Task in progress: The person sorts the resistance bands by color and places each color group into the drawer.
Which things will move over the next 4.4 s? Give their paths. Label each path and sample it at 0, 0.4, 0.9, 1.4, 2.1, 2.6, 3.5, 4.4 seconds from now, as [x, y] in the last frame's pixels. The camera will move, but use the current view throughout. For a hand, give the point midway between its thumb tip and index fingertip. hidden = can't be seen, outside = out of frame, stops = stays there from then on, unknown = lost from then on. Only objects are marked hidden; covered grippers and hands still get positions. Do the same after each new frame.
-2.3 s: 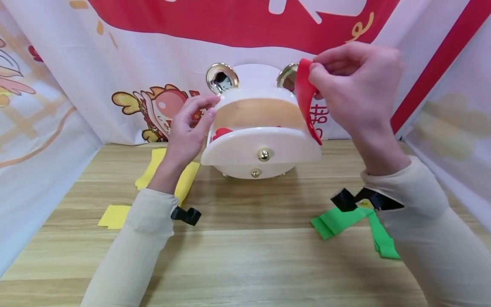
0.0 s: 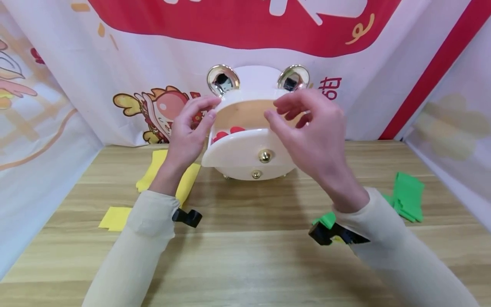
white arched top drawer with gold knob: [262, 148] [262, 148] [262, 147] [262, 144] [260, 130] [259, 123] stops
white rectangular middle drawer with gold knob: [256, 172] [256, 172] [256, 172] [256, 172] [256, 172] [256, 172] [256, 172] [255, 150]
right hand: [268, 108] [280, 137] [263, 161] [262, 156] [257, 140] [256, 132] [256, 128] [253, 153]

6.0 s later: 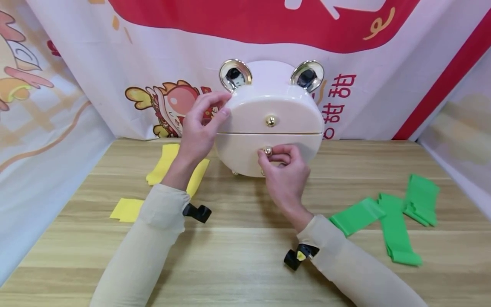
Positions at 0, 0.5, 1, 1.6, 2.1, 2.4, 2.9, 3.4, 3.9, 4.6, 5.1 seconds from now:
white rectangular middle drawer with gold knob: [268, 148] [271, 153] [270, 157] [272, 161] stops
right hand: [262, 152] [264, 157] [265, 160] [265, 166] [264, 168] [263, 169] [264, 170] [287, 175] [326, 184] [332, 222] [327, 226]

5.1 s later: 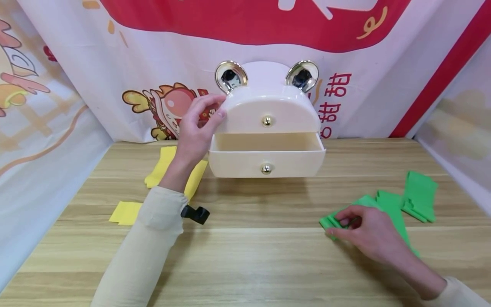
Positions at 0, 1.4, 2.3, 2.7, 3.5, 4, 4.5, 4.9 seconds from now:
green resistance band: [341, 217] [345, 192] [337, 150] [333, 136] [314, 121] [296, 124] [272, 137] [255, 131]
right hand: [325, 225] [345, 177] [350, 129] [347, 108] [306, 88] [280, 98] [261, 122] [251, 132]

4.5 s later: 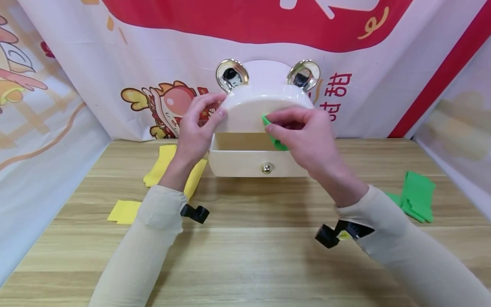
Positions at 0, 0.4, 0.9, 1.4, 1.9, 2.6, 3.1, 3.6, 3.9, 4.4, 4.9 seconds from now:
green resistance band: [276, 137] [260, 131] [244, 140] [229, 146] [254, 148] stops
right hand: [262, 122] [252, 132] [241, 133] [230, 137] [235, 141] [242, 143] [296, 140] [361, 147] [376, 160] [381, 178] [381, 192]

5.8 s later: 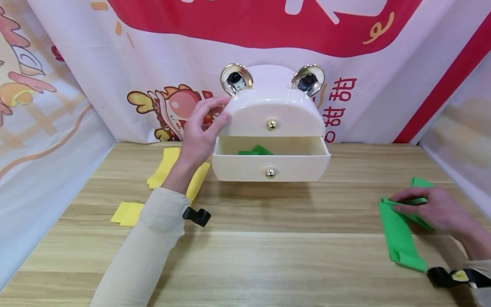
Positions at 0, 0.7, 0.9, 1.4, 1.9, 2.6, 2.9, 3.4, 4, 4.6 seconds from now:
green resistance band: [399, 235] [396, 227] [394, 222] [388, 205] [375, 187] [359, 159] [352, 150] [346, 135] [343, 111] [323, 106]
right hand: [385, 203] [392, 193] [394, 189] [395, 179] [387, 162] [373, 129] [366, 117] [358, 99] [363, 65] [345, 61]

